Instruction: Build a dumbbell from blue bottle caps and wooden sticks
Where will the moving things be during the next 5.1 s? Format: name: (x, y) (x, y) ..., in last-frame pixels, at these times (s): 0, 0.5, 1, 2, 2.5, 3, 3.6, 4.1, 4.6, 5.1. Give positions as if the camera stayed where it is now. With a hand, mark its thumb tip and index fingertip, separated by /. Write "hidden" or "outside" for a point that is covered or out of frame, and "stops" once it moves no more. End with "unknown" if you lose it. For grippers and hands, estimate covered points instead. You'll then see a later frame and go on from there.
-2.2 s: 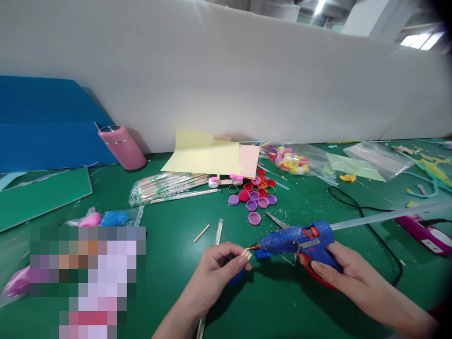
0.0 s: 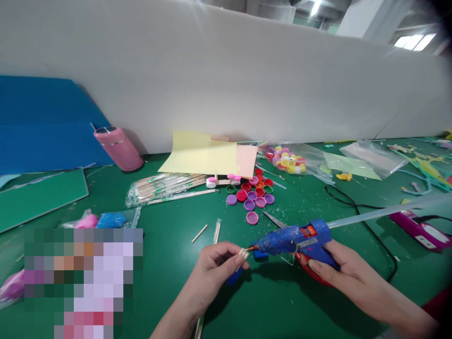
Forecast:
blue hot glue gun: (298, 240) (295, 238) (299, 241) (298, 217) (305, 214) (313, 212) (326, 216) stops
right hand: (310, 262)/(298, 254) (308, 261)/(297, 253) (311, 264)/(299, 256) (306, 234)/(302, 232) (315, 230)/(310, 222) (325, 229)/(319, 222) (328, 227)/(332, 218) (263, 261)/(254, 239) (261, 264)/(251, 247) (259, 264)/(250, 247)

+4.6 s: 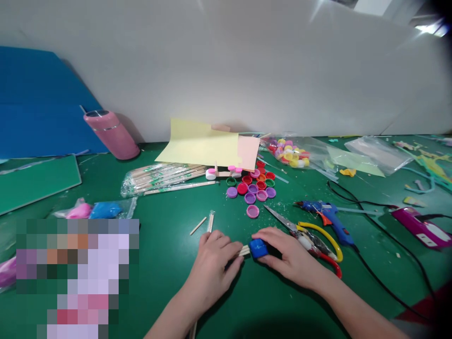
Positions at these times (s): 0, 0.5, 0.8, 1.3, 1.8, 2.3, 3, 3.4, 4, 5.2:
left hand: (242, 255)/(246, 255) (242, 256)/(246, 258) (242, 255)/(245, 259) (243, 255)/(246, 258) (237, 265)/(239, 236) (223, 272)/(224, 248) (240, 256)/(241, 259) (241, 256)/(243, 259) (241, 256)/(243, 259) (233, 274)/(233, 242)

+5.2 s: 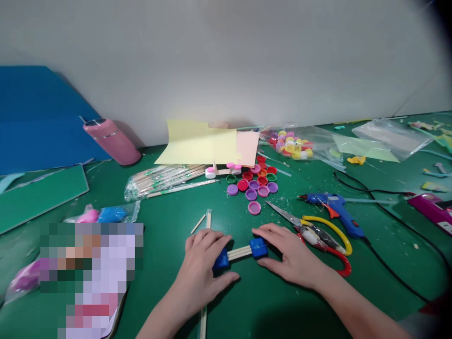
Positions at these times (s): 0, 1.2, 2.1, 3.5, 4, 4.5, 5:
wooden stick bundle with blue cap end: (231, 255) (231, 256) (231, 257) (233, 248) (233, 248) (232, 247) (238, 245)
plastic-wrapped pair of chopsticks: (206, 273) (206, 273) (193, 275) (198, 266) stops
short wooden stick: (198, 223) (198, 223) (172, 231) (160, 235) stops
left hand: (235, 271)/(234, 240) (223, 264)/(227, 257) (207, 274)/(211, 253) (226, 258)/(230, 251) (222, 264)/(224, 240) (221, 258)/(226, 240) unknown
right hand: (263, 261)/(251, 232) (262, 259)/(252, 238) (264, 260)/(252, 234) (263, 250)/(251, 232) stops

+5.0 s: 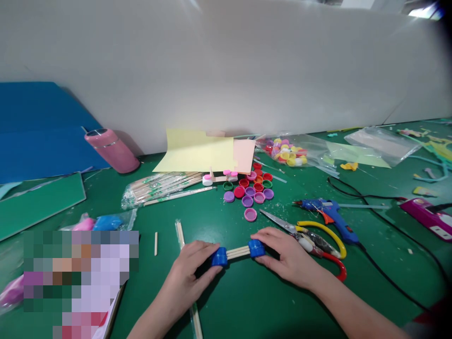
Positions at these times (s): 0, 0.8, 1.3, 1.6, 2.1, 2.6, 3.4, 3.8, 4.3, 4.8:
wooden stick bundle with blue cap end: (235, 253) (245, 250) (246, 251) (246, 251) (246, 251) (246, 250) (246, 250) (247, 251) (246, 250) (239, 254)

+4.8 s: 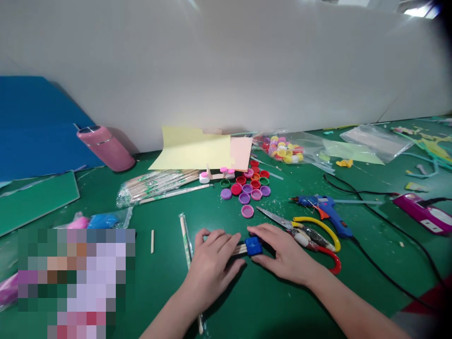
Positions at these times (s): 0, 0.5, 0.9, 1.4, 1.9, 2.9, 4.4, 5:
wooden stick bundle with blue cap end: (236, 250) (226, 252) (227, 252) (238, 250) (239, 249) (227, 252) stops
left hand: (241, 258)/(243, 239) (231, 266)/(228, 233) (232, 263)/(232, 239) (237, 255)/(243, 249) (237, 253)/(243, 248) (233, 260)/(236, 233) (199, 282)/(199, 254) (199, 282)/(199, 254)
right hand: (256, 258)/(245, 231) (255, 259)/(246, 229) (255, 260)/(246, 231) (254, 258)/(245, 237) (253, 256)/(245, 240) (255, 263)/(246, 231) (317, 238)/(308, 227) (308, 247)/(301, 230)

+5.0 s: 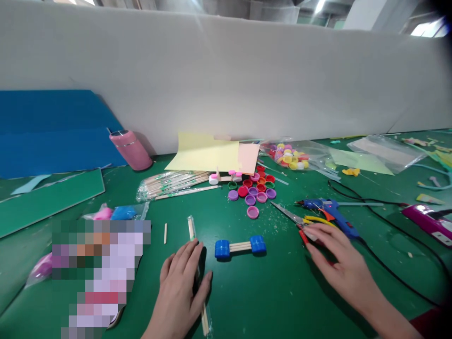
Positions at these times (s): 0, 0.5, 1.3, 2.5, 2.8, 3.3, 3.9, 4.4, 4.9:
wooden stick bundle with blue cap end: (231, 248) (231, 249) (242, 246) (242, 246) (242, 246) (243, 246) (239, 246) (229, 248) (229, 247)
left hand: (206, 272)/(207, 246) (221, 261)/(222, 234) (238, 249)/(246, 244) (240, 248)/(247, 244) (239, 248)/(247, 244) (239, 248)/(247, 244) (239, 251)/(246, 240) (222, 260)/(222, 234) (220, 256)/(225, 239)
right hand: (310, 247)/(304, 231) (258, 254)/(248, 230) (257, 252)/(250, 238) (256, 252)/(251, 241) (255, 252)/(251, 241) (255, 251)/(251, 241) (255, 253)/(250, 238) (255, 258)/(250, 229) (257, 251)/(249, 232)

